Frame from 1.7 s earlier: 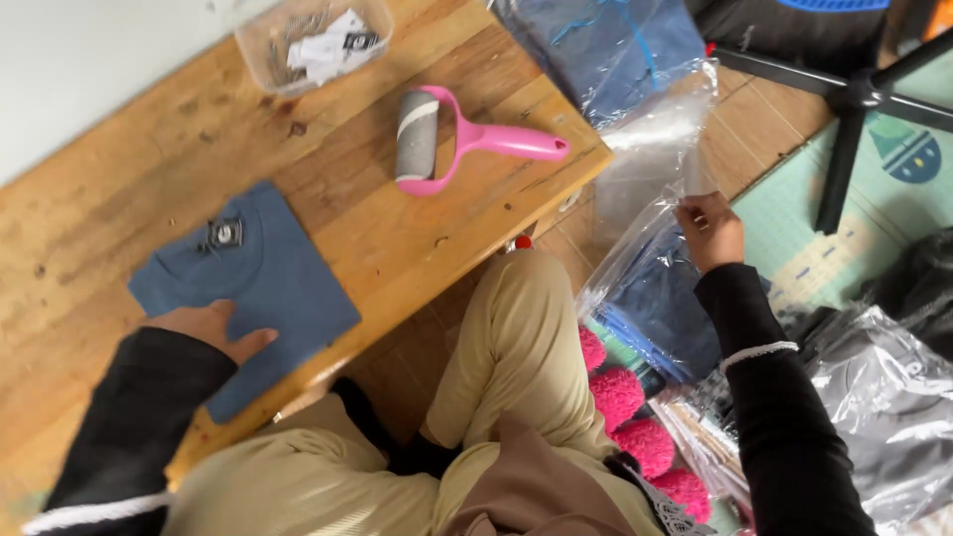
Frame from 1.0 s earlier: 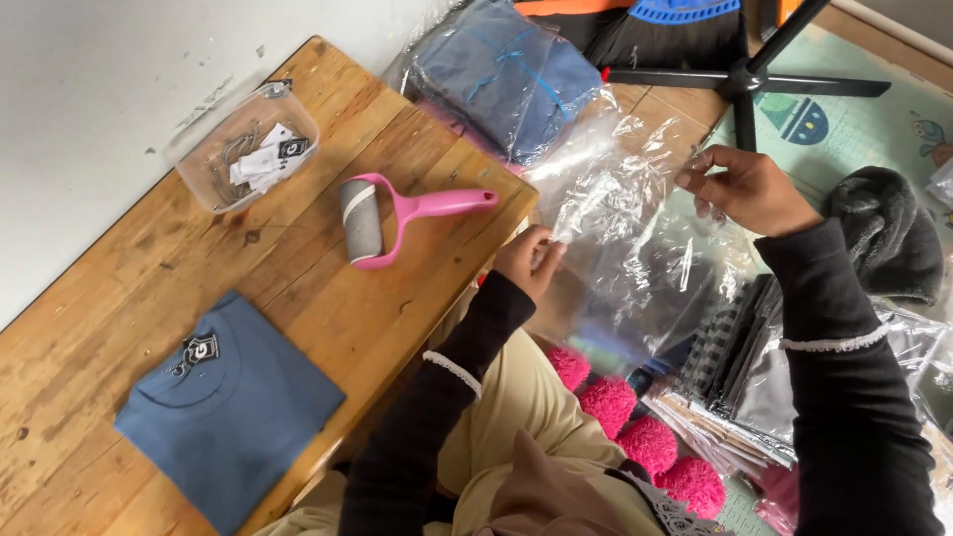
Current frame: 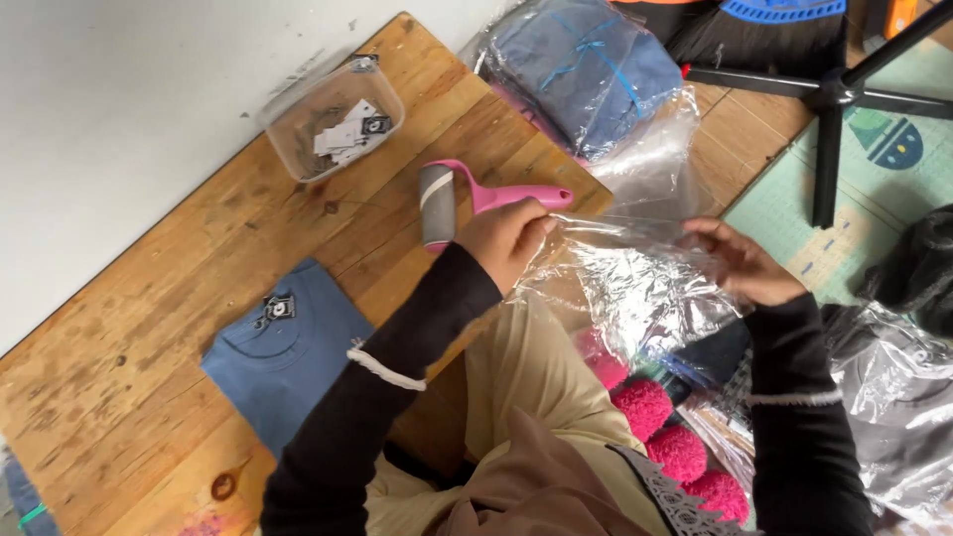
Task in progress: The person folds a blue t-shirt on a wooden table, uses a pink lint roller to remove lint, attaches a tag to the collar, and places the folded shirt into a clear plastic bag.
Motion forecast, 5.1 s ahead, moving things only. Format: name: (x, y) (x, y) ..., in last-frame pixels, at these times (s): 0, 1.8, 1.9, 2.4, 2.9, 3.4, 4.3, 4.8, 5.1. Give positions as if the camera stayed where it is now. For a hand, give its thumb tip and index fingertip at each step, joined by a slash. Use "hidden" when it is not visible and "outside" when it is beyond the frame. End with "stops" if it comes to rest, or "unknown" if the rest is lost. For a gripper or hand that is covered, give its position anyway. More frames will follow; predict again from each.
blue t-shirt: (286, 350) (286, 350) (286, 350) (286, 350) (302, 375) (316, 319) (240, 365) (235, 367) (231, 371)
clear plastic bag: (625, 290) (123, 420) (101, 448) (72, 487) outside outside outside stops
left hand: (545, 227)/(541, 228) (151, 383)/(145, 382) (158, 402)/(151, 386) (190, 427)/(192, 410) (215, 451)/(183, 411) (191, 457)/(179, 406) (189, 412)/(180, 405) (158, 415)/(146, 416) (156, 416)/(125, 409)
right hand: (716, 284)/(689, 231) (712, 232)/(707, 238) (711, 228)/(732, 222) (416, 253)/(409, 224) (279, 344)/(235, 288) (298, 301)/(285, 284) (267, 377)/(251, 362) (255, 341)/(265, 320) (249, 344)/(248, 319)

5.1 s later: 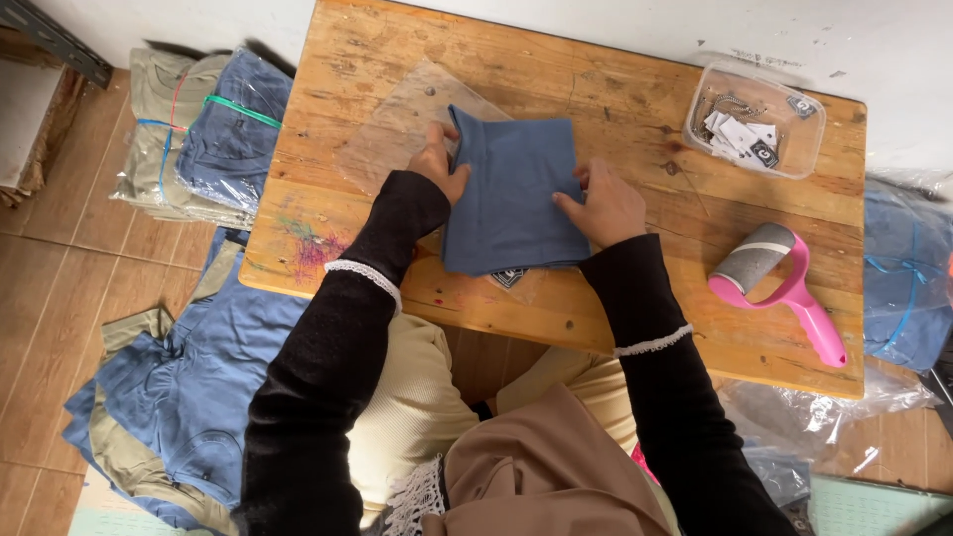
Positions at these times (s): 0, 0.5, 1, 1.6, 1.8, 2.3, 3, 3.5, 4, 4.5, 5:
blue t-shirt: (512, 194) (516, 191) (543, 176) (587, 176) (693, 193) (675, 287) (579, 283) (568, 277) (591, 276) (590, 251) (602, 281)
clear plastic bag: (410, 134) (410, 134) (410, 134) (456, 164) (475, 169) (490, 170) (497, 173) (510, 183) (560, 171) (532, 193) (600, 156)
left hand: (466, 168)/(455, 140) (471, 182)/(474, 121) (521, 180)/(498, 110) (510, 199)/(493, 140) (497, 218)/(496, 168) (533, 246)/(521, 219) (529, 206)/(515, 211) (545, 214)/(532, 218) (606, 242)/(601, 233) (566, 272)/(462, 237) (581, 269)/(498, 211)
right hand: (563, 197)/(579, 181) (563, 193)/(580, 171) (578, 194)/(578, 183) (606, 198)/(620, 152) (706, 231)/(739, 183) (716, 324)/(726, 286) (632, 322)/(616, 296) (629, 317)/(596, 305) (621, 301)/(599, 280) (640, 294)/(626, 276) (648, 309)/(627, 286)

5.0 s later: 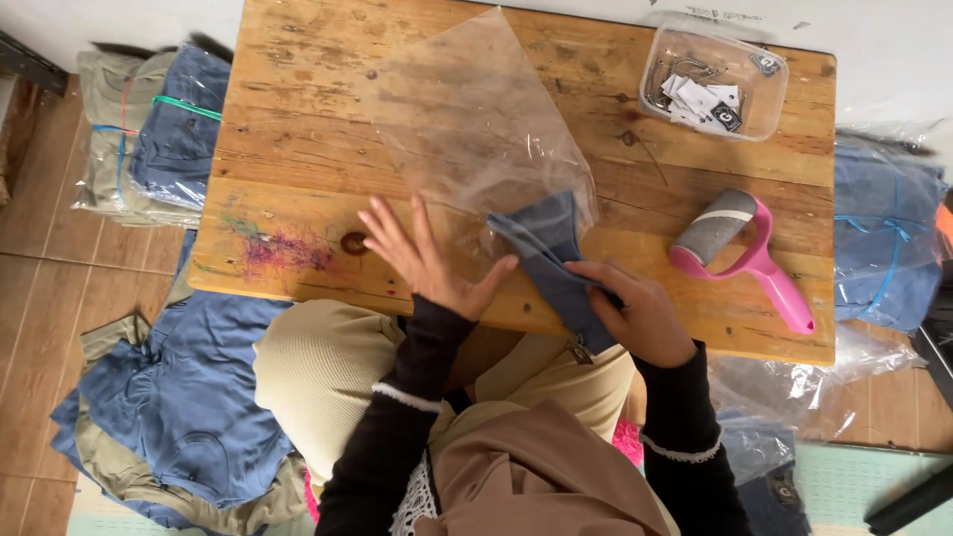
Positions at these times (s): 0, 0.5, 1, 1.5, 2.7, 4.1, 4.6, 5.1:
blue t-shirt: (557, 262) (547, 245) (541, 240) (471, 241) (473, 243) (374, 158) (395, 166) (401, 161)
clear plastic bag: (479, 131) (468, 133) (451, 135) (407, 180) (412, 168) (375, 161) (402, 175) (417, 179)
left hand: (517, 251)/(417, 196) (499, 267)/(458, 219) (489, 258)/(472, 211) (485, 293)/(460, 255) (468, 303)/(443, 262) (416, 290)/(390, 253) (447, 315)/(407, 256) (467, 268)/(444, 221)
right hand: (589, 288)/(564, 266) (578, 268)/(557, 244) (573, 262)/(547, 236) (501, 255)/(495, 223) (513, 300)/(484, 298) (358, 223)/(336, 163) (410, 248)/(390, 196) (486, 277)/(479, 258)

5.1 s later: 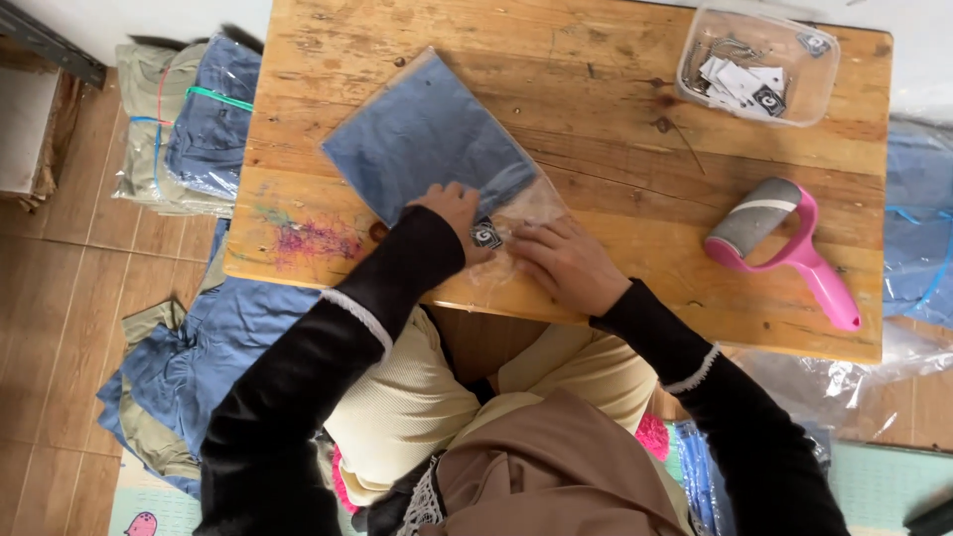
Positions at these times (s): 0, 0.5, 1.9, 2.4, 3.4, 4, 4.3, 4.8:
blue t-shirt: (427, 149) (424, 146) (424, 155) (428, 158) (442, 159) (447, 200) (454, 227) (459, 211)
clear plastic bag: (444, 167) (433, 157) (437, 170) (445, 174) (455, 183) (458, 217) (461, 245) (467, 232)
left hand: (493, 257)/(469, 209) (462, 243)/(443, 209) (459, 209)/(433, 156) (465, 222)/(434, 144) (472, 274)/(460, 169) (479, 370)/(462, 290) (451, 308)/(425, 257) (443, 235)/(424, 185)
right hand: (512, 266)/(506, 247) (489, 238)/(482, 194) (487, 293)/(488, 251) (521, 289)/(505, 272) (535, 285)/(532, 253) (526, 293)/(526, 247) (509, 286)/(516, 239) (458, 224)/(461, 176)

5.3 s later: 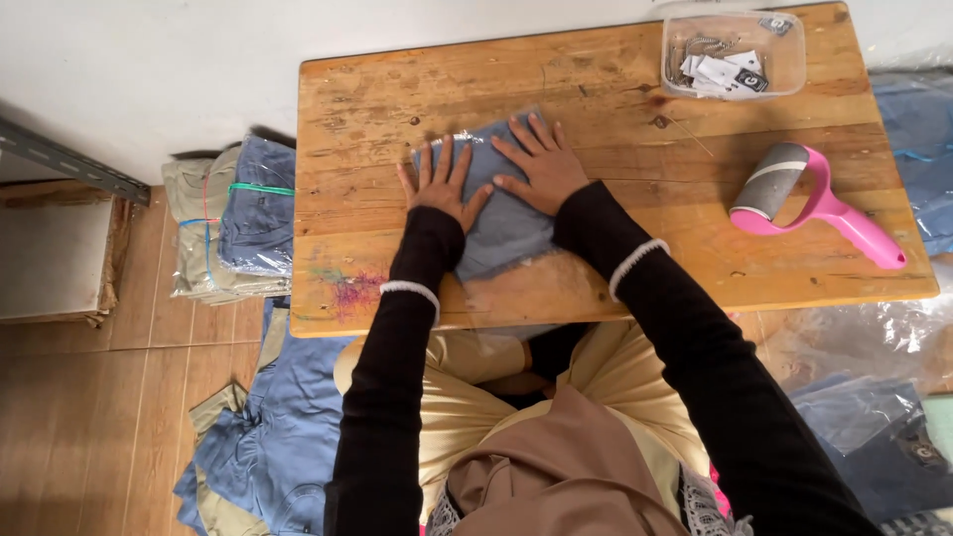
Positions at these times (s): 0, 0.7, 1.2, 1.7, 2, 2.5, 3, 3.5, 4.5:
blue t-shirt: (491, 197) (486, 157) (500, 182) (528, 198) (528, 198) (517, 199) stops
clear plastic bag: (500, 216) (491, 189) (508, 206) (533, 213) (531, 209) (517, 201) (519, 196) stops
left hand: (493, 192)/(469, 154) (503, 239)/(483, 178) (489, 287)/(480, 230) (497, 326)/(508, 315) (484, 296)/(497, 286) (481, 262)/(494, 270) (474, 244)/(483, 253) (480, 241)/(466, 241) (521, 285)/(510, 238)
right hand: (496, 185)/(493, 146) (497, 219)/(486, 175) (551, 235)/(543, 196) (610, 322)/(596, 288) (620, 273)/(606, 263) (605, 227)/(595, 224) (604, 210)/(600, 206) (583, 200)/(594, 195) (532, 270)/(528, 220)

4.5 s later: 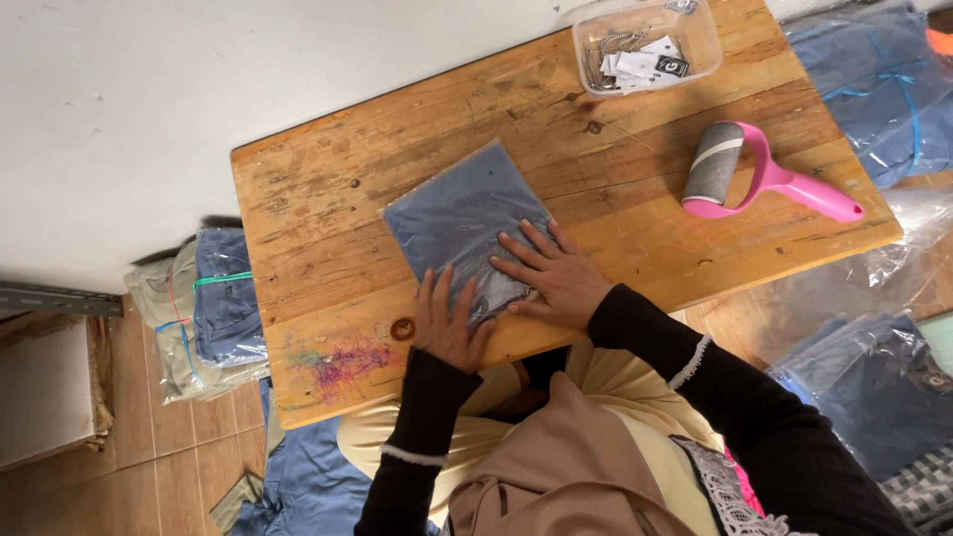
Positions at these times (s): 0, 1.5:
blue t-shirt: (474, 235) (491, 271)
clear plastic bag: (474, 235) (490, 272)
left hand: (501, 325)/(478, 281) (446, 230)/(404, 194)
right hand: (508, 308)/(492, 259) (453, 209)/(439, 173)

